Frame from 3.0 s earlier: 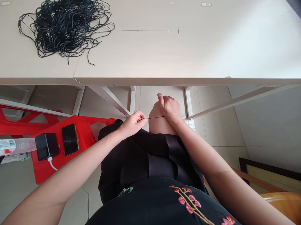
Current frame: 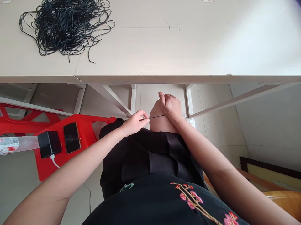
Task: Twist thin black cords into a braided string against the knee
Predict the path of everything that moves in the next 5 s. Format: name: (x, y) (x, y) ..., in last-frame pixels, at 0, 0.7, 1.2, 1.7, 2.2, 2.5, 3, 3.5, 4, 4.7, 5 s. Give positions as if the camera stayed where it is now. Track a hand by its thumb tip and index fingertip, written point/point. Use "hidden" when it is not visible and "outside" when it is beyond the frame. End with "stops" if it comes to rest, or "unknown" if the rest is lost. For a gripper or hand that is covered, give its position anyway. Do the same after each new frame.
thin black twisted cord: (154, 117) (155, 116) (155, 117) (155, 117) (155, 118) (155, 115) (158, 113) (161, 112) (165, 114) (173, 111) (174, 115)
left hand: (149, 120)/(146, 119) (149, 118)/(149, 117) (149, 120)/(149, 118) (149, 120)/(149, 118) (149, 122)/(148, 121) (149, 116)/(147, 120) (152, 114)/(153, 110) (156, 115)/(161, 113) (163, 114)/(165, 116) (169, 113)/(168, 116) (171, 122)/(172, 123)
right hand: (160, 93)/(163, 103) (161, 93)/(164, 103) (161, 93)/(164, 103) (161, 93)/(163, 103) (162, 93)/(164, 104) (162, 93)/(164, 103) (165, 92)/(163, 101) (171, 90)/(167, 90) (176, 91)/(171, 87) (186, 112)/(179, 115) (175, 114)/(171, 121)

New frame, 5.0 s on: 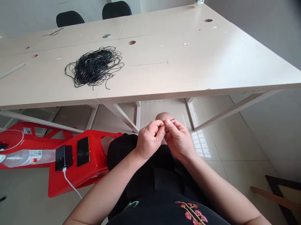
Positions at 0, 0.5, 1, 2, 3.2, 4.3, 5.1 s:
thin black twisted cord: (167, 121) (159, 123) (156, 123) (142, 124) (145, 135) (149, 130) (152, 138)
left hand: (165, 128)/(166, 129) (158, 126)/(160, 129) (155, 126)/(156, 128) (138, 122)/(142, 123) (140, 135)/(143, 138) (144, 130)/(143, 132) (153, 138)/(154, 141)
right hand: (167, 120)/(165, 126) (160, 126)/(157, 127) (157, 124)/(156, 127) (141, 119)/(145, 126) (155, 122)/(164, 120) (210, 122)/(212, 119) (154, 134)/(154, 133)

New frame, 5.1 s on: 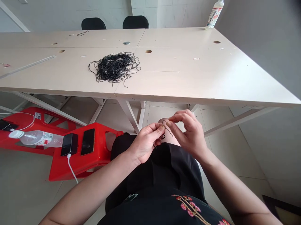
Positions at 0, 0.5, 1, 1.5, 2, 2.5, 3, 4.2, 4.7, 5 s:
thin black twisted cord: (165, 127) (160, 124) (162, 124) (163, 128) (164, 129) (167, 126) (163, 125) (151, 125) (153, 130) (150, 128)
left hand: (166, 126)/(165, 130) (161, 121)/(158, 123) (159, 120)/(156, 122) (162, 125)/(159, 127) (163, 126)/(160, 128) (164, 130)/(162, 137) (163, 136)/(168, 137) (148, 103)/(154, 107) (154, 115)/(158, 120) (146, 110)/(150, 115)
right hand: (167, 124)/(167, 123) (164, 127)/(162, 127) (171, 123)/(170, 126) (170, 131)/(166, 132) (168, 126)/(167, 130) (176, 119)/(176, 124) (170, 116)/(169, 121) (158, 125)/(157, 130) (158, 128)/(157, 133) (156, 129)/(152, 131)

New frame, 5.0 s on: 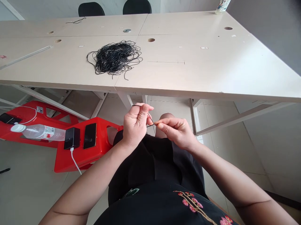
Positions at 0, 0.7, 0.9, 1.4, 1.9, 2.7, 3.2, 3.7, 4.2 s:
thin black twisted cord: (152, 124) (154, 123) (153, 123) (159, 108) (148, 64) (146, 61) (147, 61) (147, 61) (140, 51)
left hand: (148, 105)/(152, 111) (159, 104)/(159, 111) (159, 103)/(161, 110) (149, 110)/(148, 112) (141, 65)/(141, 70) (140, 59)/(139, 64) (138, 61)/(137, 63) (139, 60)/(139, 63) (134, 46)/(139, 48)
right hand: (159, 126)/(154, 127) (156, 127)/(156, 127) (158, 122)/(160, 126) (173, 107)/(174, 111) (155, 62)/(158, 66) (153, 61)/(153, 66) (153, 61)/(154, 66) (154, 62)/(154, 66) (143, 49)/(145, 57)

